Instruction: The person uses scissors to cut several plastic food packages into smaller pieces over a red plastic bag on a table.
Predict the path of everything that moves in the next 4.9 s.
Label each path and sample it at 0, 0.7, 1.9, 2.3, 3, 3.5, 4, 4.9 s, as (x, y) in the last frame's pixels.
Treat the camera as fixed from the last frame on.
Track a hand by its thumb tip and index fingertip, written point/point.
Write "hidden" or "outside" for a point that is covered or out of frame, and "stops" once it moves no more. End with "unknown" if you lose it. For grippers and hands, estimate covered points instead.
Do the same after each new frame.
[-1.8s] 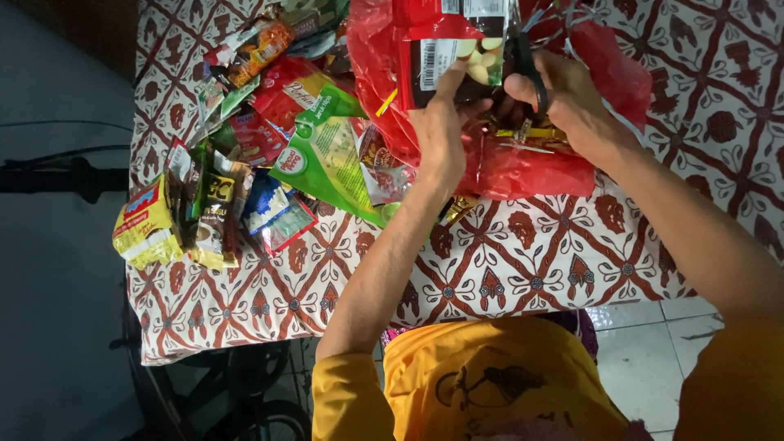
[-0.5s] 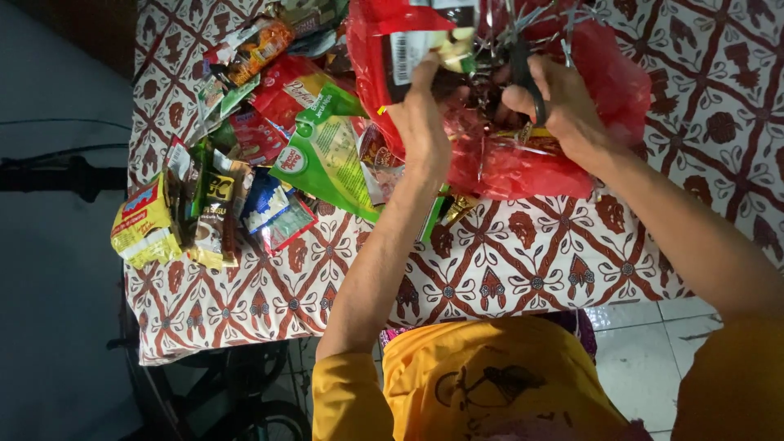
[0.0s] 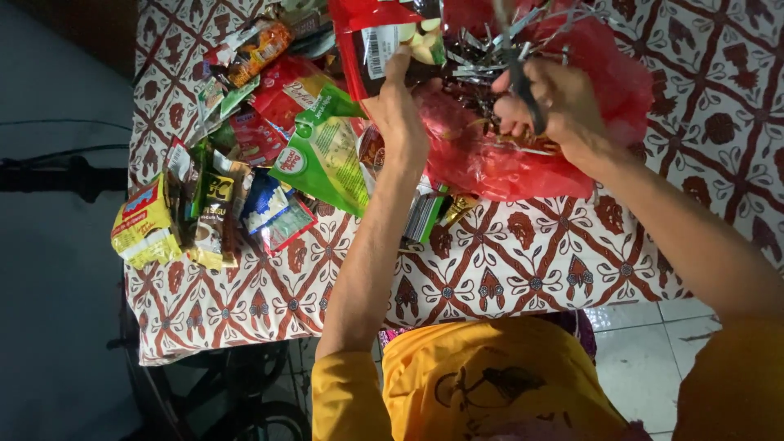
black-handled scissors: (517, 71) (510, 68) (528, 53) (538, 49) (542, 47) (539, 51) (544, 43) (509, 78)
red and brown food package with barcode: (390, 37) (421, 36) (461, 47) (469, 48) (474, 50) (466, 46) (469, 45) (392, 35)
left hand: (402, 54)/(407, 43) (428, 58)/(433, 52) (467, 71)/(462, 65) (469, 78)/(469, 73) (476, 82)/(472, 73) (469, 77)/(465, 74) (470, 80)/(462, 72) (404, 64)/(398, 53)
right hand: (499, 105)/(501, 91) (501, 101)/(493, 100) (513, 86)/(544, 90) (518, 77)/(525, 77) (520, 73)/(541, 84) (521, 79)/(527, 72) (530, 71)/(532, 72) (496, 110)/(499, 93)

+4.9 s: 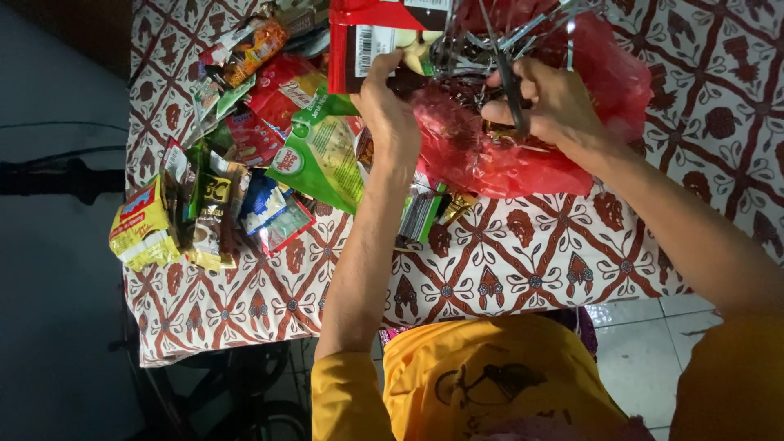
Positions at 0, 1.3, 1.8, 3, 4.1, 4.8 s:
black-handled scissors: (506, 74) (516, 59) (526, 53) (512, 66) (473, 101) (475, 96)
red and brown food package with barcode: (387, 32) (434, 36) (461, 45) (412, 35) (371, 31) (379, 34)
left hand: (400, 61)/(393, 49) (443, 65)/(424, 61) (469, 73)/(456, 63) (419, 52)/(420, 42) (401, 36)/(400, 27) (414, 40)/(408, 30)
right hand: (494, 106)/(496, 89) (497, 92)/(506, 87) (509, 79)/(505, 65) (500, 94)/(488, 87) (466, 158)/(477, 125) (468, 153)/(483, 126)

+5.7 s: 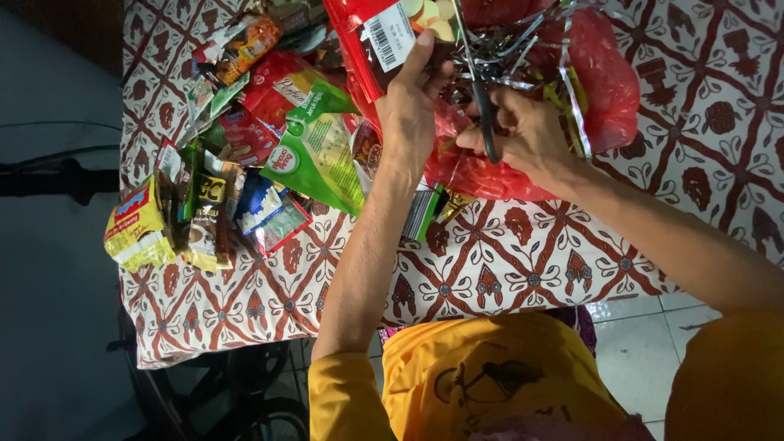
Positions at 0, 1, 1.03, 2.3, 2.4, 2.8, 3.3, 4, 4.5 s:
black-handled scissors: (480, 93) (487, 88) (487, 88) (503, 74) (502, 72) (513, 67) (494, 76) stops
red and brown food package with barcode: (394, 32) (410, 35) (410, 35) (438, 41) (438, 42) (444, 28) (418, 43) stops
left hand: (427, 42)/(430, 38) (441, 48)/(439, 43) (441, 48)/(439, 43) (466, 59)/(463, 60) (464, 56)/(461, 58) (422, 42)/(385, 16) (412, 37)/(402, 33) (408, 39)/(407, 46) (422, 45)/(414, 42)
right hand: (469, 140)/(477, 117) (472, 128)/(474, 110) (472, 129)/(473, 111) (490, 107)/(520, 113) (487, 107)/(509, 109) (499, 98)/(524, 101) (478, 122)/(486, 93) (473, 131)/(491, 100) (476, 128)/(498, 86)

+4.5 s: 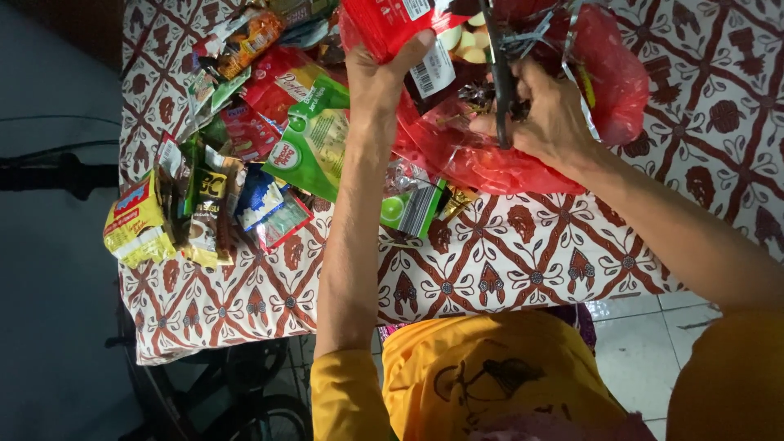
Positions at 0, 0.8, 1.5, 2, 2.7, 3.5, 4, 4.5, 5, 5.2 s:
black-handled scissors: (500, 74) (494, 72) (496, 73) (506, 72) (508, 71) (506, 69) (506, 65) (515, 63) (522, 63) (522, 60)
red and brown food package with barcode: (426, 39) (421, 40) (425, 44) (439, 48) (443, 48) (442, 50) (443, 49) (452, 53) (461, 58) (460, 57)
left hand: (428, 40)/(420, 37) (426, 35)/(409, 34) (428, 39)/(420, 48) (446, 48)/(430, 61) (449, 50)/(429, 70) (448, 51)/(435, 61) (450, 53)/(440, 55) (458, 59)/(451, 60) (466, 67)/(459, 50) (465, 65)/(458, 49)
right hand: (481, 125)/(503, 83) (475, 126)/(506, 90) (473, 119)/(507, 84) (478, 113)/(500, 62) (484, 108)/(498, 69) (478, 111)/(502, 71) (480, 110)/(502, 68) (483, 100)/(506, 74) (495, 96)/(515, 68) (495, 96)/(521, 84)

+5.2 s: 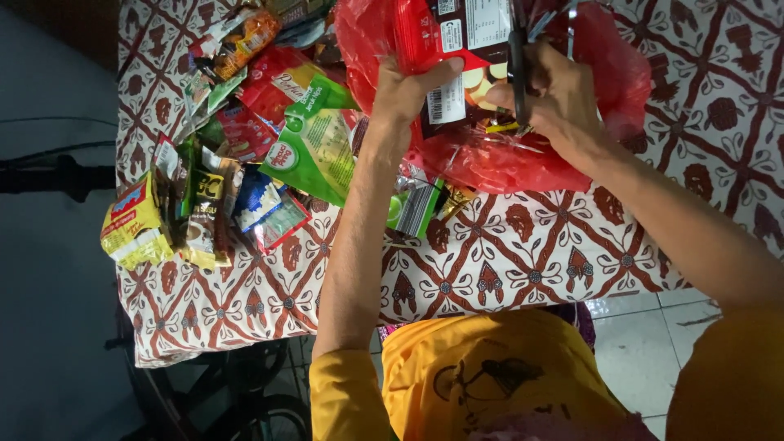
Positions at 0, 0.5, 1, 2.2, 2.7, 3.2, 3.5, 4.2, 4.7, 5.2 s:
black-handled scissors: (518, 59) (526, 53) (513, 62) (468, 81) (468, 82) (478, 77) stops
red and brown food package with barcode: (456, 56) (462, 60) (435, 50) (367, 31) (359, 29) (372, 35) (367, 31) (362, 29) (365, 29) (369, 30)
left hand: (461, 64)/(454, 48) (469, 72)/(454, 52) (439, 55)/(432, 44) (372, 32)/(360, 20) (366, 31)/(357, 21) (368, 32)/(369, 18) (386, 41)/(364, 22) (380, 37)/(360, 21) (393, 43)/(363, 11) (397, 48)/(371, 24)
right hand: (492, 94)/(518, 83) (499, 88)/(519, 70) (492, 95)/(518, 89) (466, 149)/(484, 98) (466, 145)/(493, 112) (474, 141)/(486, 100) (472, 146)/(492, 103) (473, 142)/(491, 104) (473, 141)/(502, 106) (469, 141)/(494, 110)

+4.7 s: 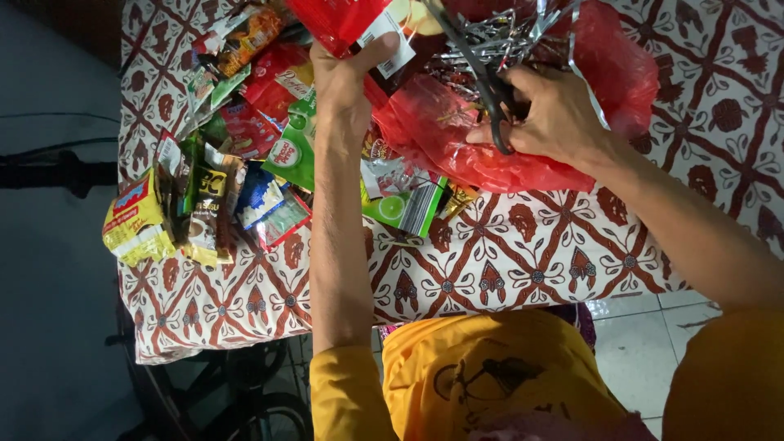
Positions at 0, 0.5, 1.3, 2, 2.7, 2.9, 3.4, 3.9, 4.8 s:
red and brown food package with barcode: (370, 27) (373, 28) (394, 31) (403, 30) (351, 15) (367, 9) (366, 5) (377, 6) (400, 9)
left hand: (397, 41)/(368, 8) (401, 46)/(376, 22) (420, 50)/(403, 29) (429, 56)/(410, 36) (387, 38)/(367, 18) (403, 48)/(386, 31) (406, 45)/(384, 23) (411, 49)/(387, 21) (425, 51)/(407, 27)
right hand: (476, 140)/(506, 105) (472, 140)/(497, 110) (473, 129)/(495, 96) (475, 128)/(508, 99) (482, 143)/(497, 99) (479, 149)/(494, 109) (479, 139)/(505, 112) (483, 138)/(504, 100) (482, 124)/(501, 93)

